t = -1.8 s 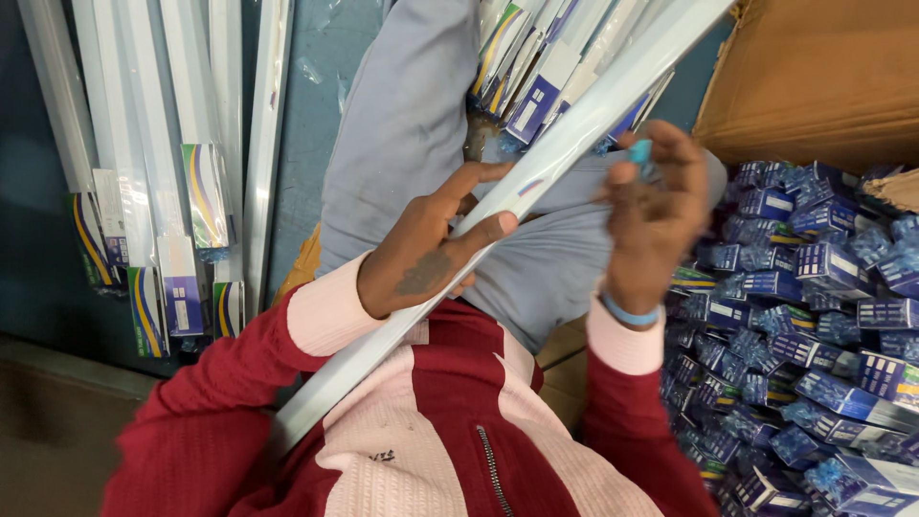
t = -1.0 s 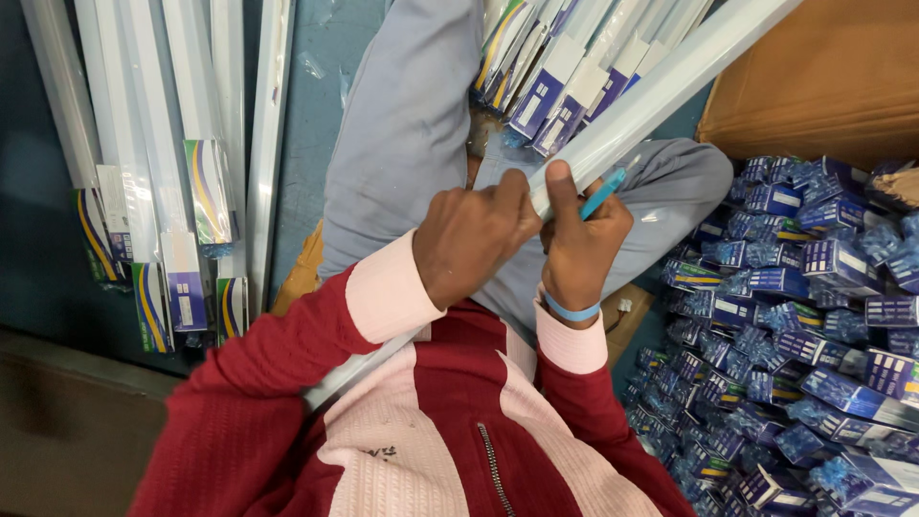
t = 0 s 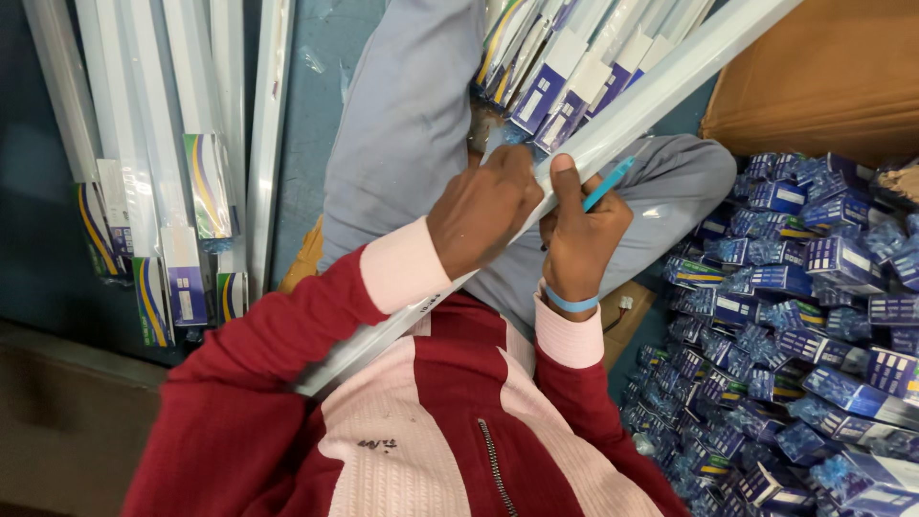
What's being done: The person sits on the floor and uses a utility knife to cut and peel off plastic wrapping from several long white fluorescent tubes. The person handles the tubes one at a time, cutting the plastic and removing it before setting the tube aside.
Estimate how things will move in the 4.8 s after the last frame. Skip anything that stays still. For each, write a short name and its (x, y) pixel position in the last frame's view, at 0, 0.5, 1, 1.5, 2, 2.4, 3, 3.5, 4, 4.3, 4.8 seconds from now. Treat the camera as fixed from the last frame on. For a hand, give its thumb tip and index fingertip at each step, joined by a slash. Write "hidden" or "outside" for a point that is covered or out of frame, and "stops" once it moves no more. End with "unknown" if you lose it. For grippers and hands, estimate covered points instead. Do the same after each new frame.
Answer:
blue utility knife: (609, 182) (636, 151) (571, 87) outside outside outside (633, 76) (643, 129) (721, 76) outside (639, 26)
white tube light with green-striped sleeve: (553, 180) (603, 165) outside outside outside outside outside stops
white tube light with blue sleeve: (270, 122) (270, 122) (270, 122) (270, 122) (270, 122) (270, 122) outside outside hidden hidden hidden
left hand: (534, 186)/(519, 179) (505, 217)/(502, 207) (504, 39)/(515, 61) (563, 87)/(559, 18) (535, 86)/(526, 18) (551, 100)/(519, 54) (292, 77)/(266, 33) (329, 63)/(299, 20) (460, 213)/(493, 131) (530, 167)/(586, 59) (520, 96)/outside
right hand: (565, 159)/(552, 186) (579, 130)/(571, 145) (535, 102)/(546, 65) outside (557, 6)/outside (568, 19)/outside (603, 82)/(615, 71) (606, 130)/(612, 119) outside outside (611, 62)/outside

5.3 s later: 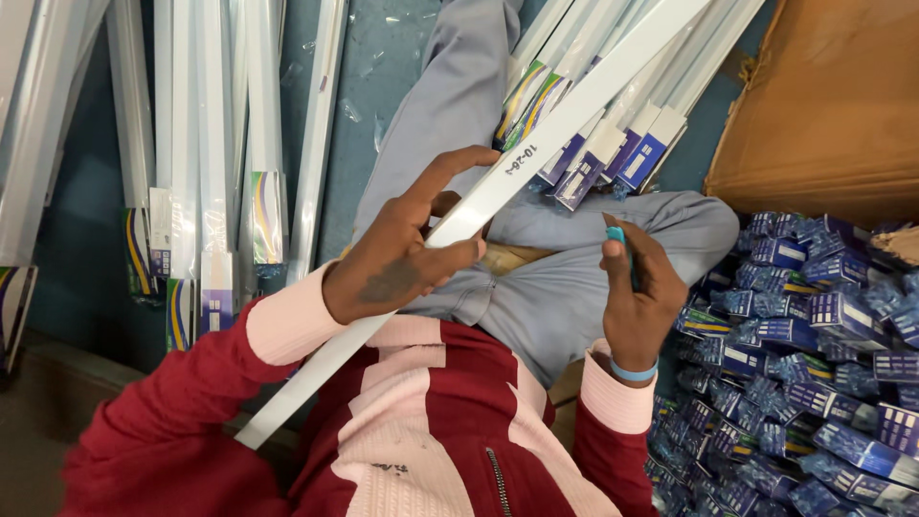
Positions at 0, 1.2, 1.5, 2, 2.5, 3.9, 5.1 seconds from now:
blue utility knife: (615, 234) (546, 255) (553, 256) (610, 197) (599, 223) (623, 247) (575, 244)
white tube light with blue sleeve: (503, 180) (490, 216) (499, 213) (510, 216) (485, 215) (487, 217) (508, 219)
left hand: (475, 251)/(490, 151) (488, 280)/(508, 190) (491, 280)/(510, 190) (494, 282)/(513, 196) (489, 282)/(512, 192) (484, 274)/(513, 205) (492, 280)/(519, 207)
right hand: (609, 242)/(615, 224) (542, 254)/(554, 235) (548, 257)/(559, 238) (604, 198)/(620, 179) (589, 228)/(604, 202) (568, 236)/(561, 225) (564, 206)/(572, 196)

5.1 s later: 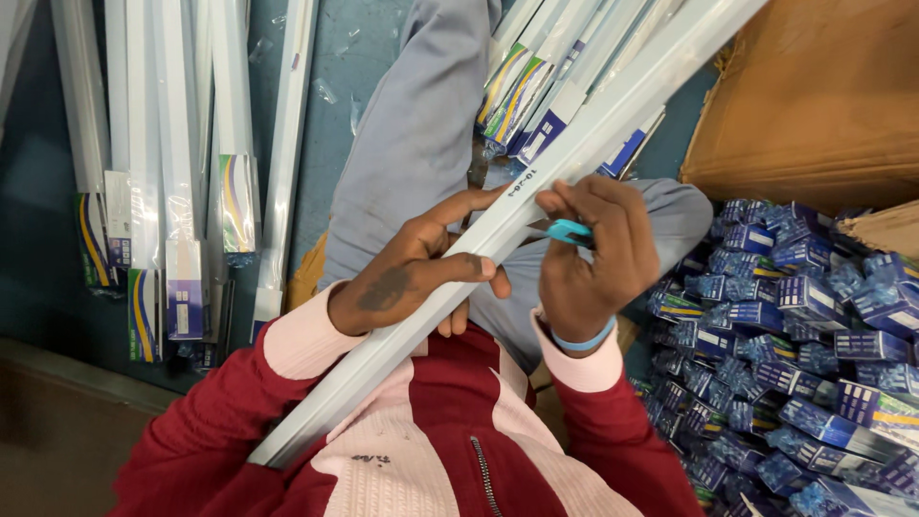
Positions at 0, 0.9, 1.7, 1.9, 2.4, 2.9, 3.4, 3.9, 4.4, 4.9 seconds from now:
blue utility knife: (570, 233) (576, 211) (511, 237) (511, 236) (503, 248) (500, 286) (536, 225) (508, 198) (512, 175) (505, 184)
white tube light with blue sleeve: (517, 208) (484, 201) (443, 191) (446, 197) (451, 202) (451, 205) (464, 210) (473, 170) (473, 163) (471, 160)
left hand: (485, 270)/(511, 194) (487, 253)/(477, 158) (416, 222)/(438, 162) (420, 230)/(441, 166) (426, 233)/(454, 171) (425, 231)/(454, 170) (439, 235)/(467, 192) (464, 188)/(464, 193) (460, 199)/(449, 195) (454, 195)/(436, 194)
right hand: (558, 193)/(568, 183) (542, 201)/(555, 167) (508, 213)/(501, 205) (506, 211)/(498, 205) (498, 227)/(490, 220) (501, 254)/(477, 255) (537, 190)/(520, 172) (504, 159)/(487, 143) (486, 154)/(492, 134) (476, 154)/(487, 136)

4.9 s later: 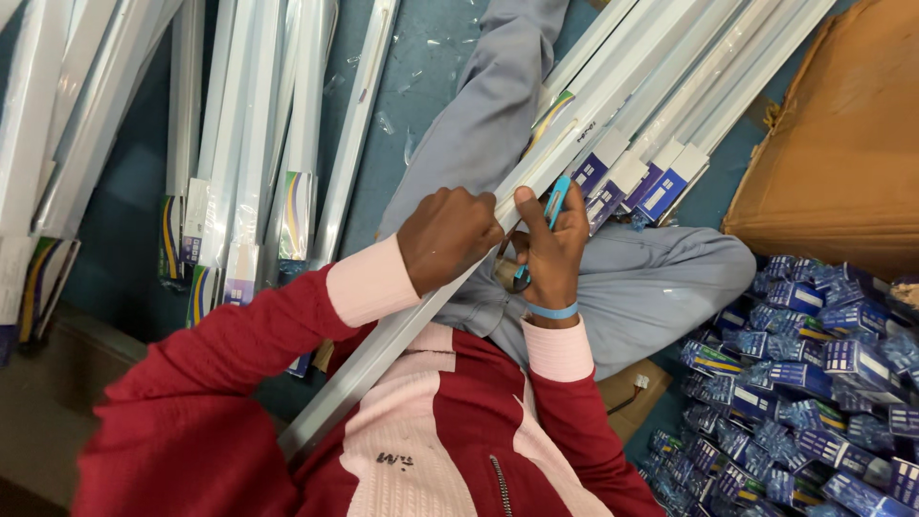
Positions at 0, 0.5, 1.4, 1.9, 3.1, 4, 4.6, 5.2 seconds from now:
blue utility knife: (547, 218) (544, 214) (544, 210) (560, 214) (622, 184) (686, 90) (654, 84) (672, 166)
white tube light with blue sleeve: (517, 194) (500, 197) (536, 183) (680, 174) hidden (800, 20) (741, 33) (621, 124)
white tube light in plastic wrap: (358, 115) (358, 115) (358, 115) (358, 115) (358, 115) (358, 115) (358, 115) (372, 85)
left hand: (497, 224)/(480, 222) (504, 212)/(493, 193) (505, 220)/(494, 199) (497, 210)/(492, 199) (581, 222)/(608, 151) (589, 209)/(607, 124) (580, 181)/(574, 125) (385, 138)/(350, 97)
right hand: (523, 188)/(534, 173) (534, 180)/(527, 172) (534, 175)/(529, 167) (537, 177)/(546, 171) (605, 160)/(621, 125) (630, 83)/(688, 64) (620, 87)/(657, 77) (659, 145)/(656, 144)

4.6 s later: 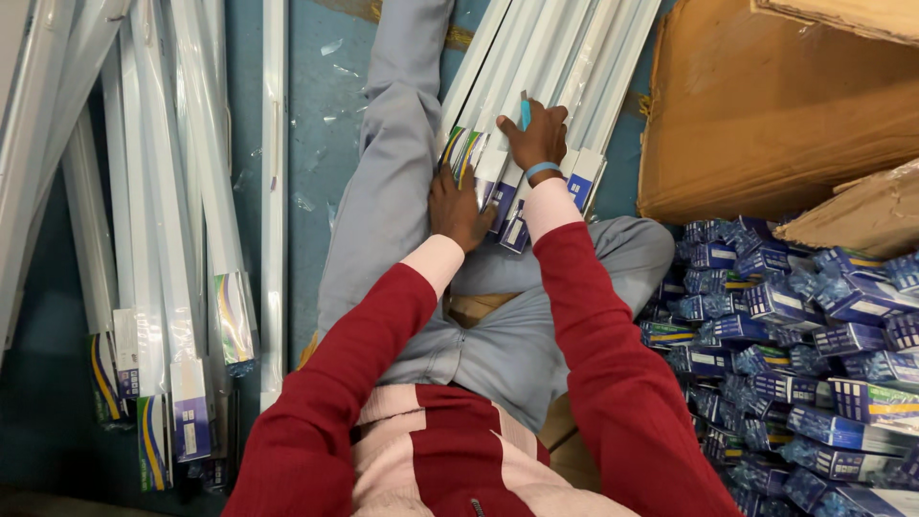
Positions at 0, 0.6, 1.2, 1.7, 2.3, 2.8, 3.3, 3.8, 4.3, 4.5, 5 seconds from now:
blue utility knife: (526, 112) (557, 177) (509, 177) (484, 234) (490, 320) (498, 300) (511, 313) (513, 319) (504, 334) (490, 357) (495, 302)
white tube light with blue sleeve: (531, 79) (439, 181) stops
white tube light in plastic wrap: (274, 165) (267, 179) (311, 172) (351, 314) (364, 294) (401, 292) (427, 284) (408, 296) (404, 298) (401, 296) (376, 310)
left hand: (491, 209)/(469, 163) (302, 218)/(257, 190) (333, 287)/(299, 251) (436, 313)/(416, 242) (417, 322)/(408, 254) (435, 327)/(425, 251) (439, 325)/(445, 261) (442, 327)/(448, 269) (445, 332)/(445, 268) (441, 325)/(446, 269) (422, 319)/(450, 275)
right hand: (498, 121)/(526, 105) (539, 164)/(539, 162) (484, 155)/(469, 152) (473, 212)/(437, 207) (487, 296)/(477, 280) (494, 269)/(484, 258) (498, 268)/(490, 258) (498, 275)/(493, 268) (490, 285)/(487, 282) (472, 306)/(470, 304) (495, 307)/(492, 285)

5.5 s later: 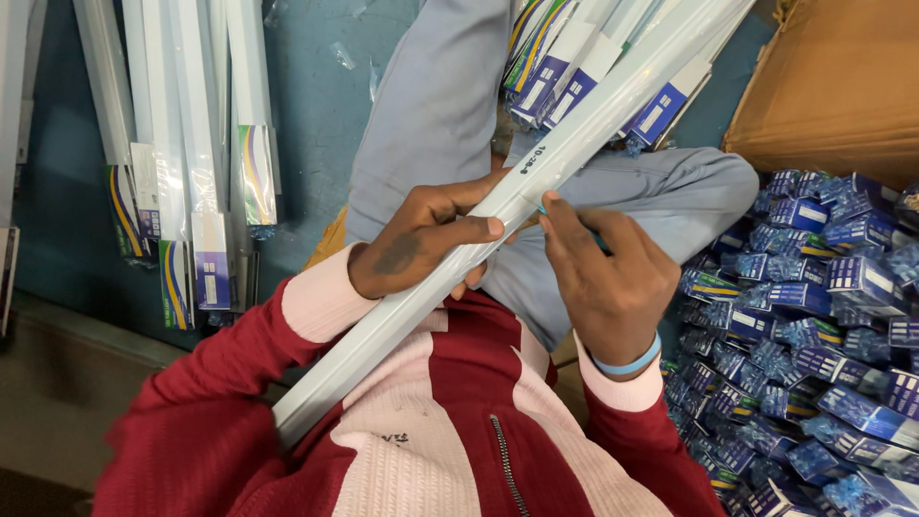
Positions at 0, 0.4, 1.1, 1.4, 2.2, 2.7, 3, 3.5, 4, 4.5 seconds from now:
blue utility knife: (553, 218) (544, 230) (623, 182) (608, 181) (627, 206) (654, 229) (640, 219) (696, 176) (652, 241) (585, 227)
white tube light in plastic wrap: (514, 198) (517, 212) (526, 210) (528, 210) (540, 217) (528, 209) stops
left hand: (497, 227)/(530, 175) (500, 239)/(533, 192) (503, 240)/(536, 193) (505, 242)/(536, 193) (511, 253)/(544, 197) (503, 239)/(534, 186) (501, 242)/(535, 185) (506, 247)/(535, 189) stops
right hand: (545, 218)/(551, 192) (543, 241)/(554, 216) (619, 186)/(633, 167) (605, 185)/(620, 163) (625, 209)/(644, 190) (597, 232)/(597, 217) (592, 223)/(566, 209) (631, 167)/(628, 167) (582, 211)/(632, 164) (553, 188)/(587, 174)

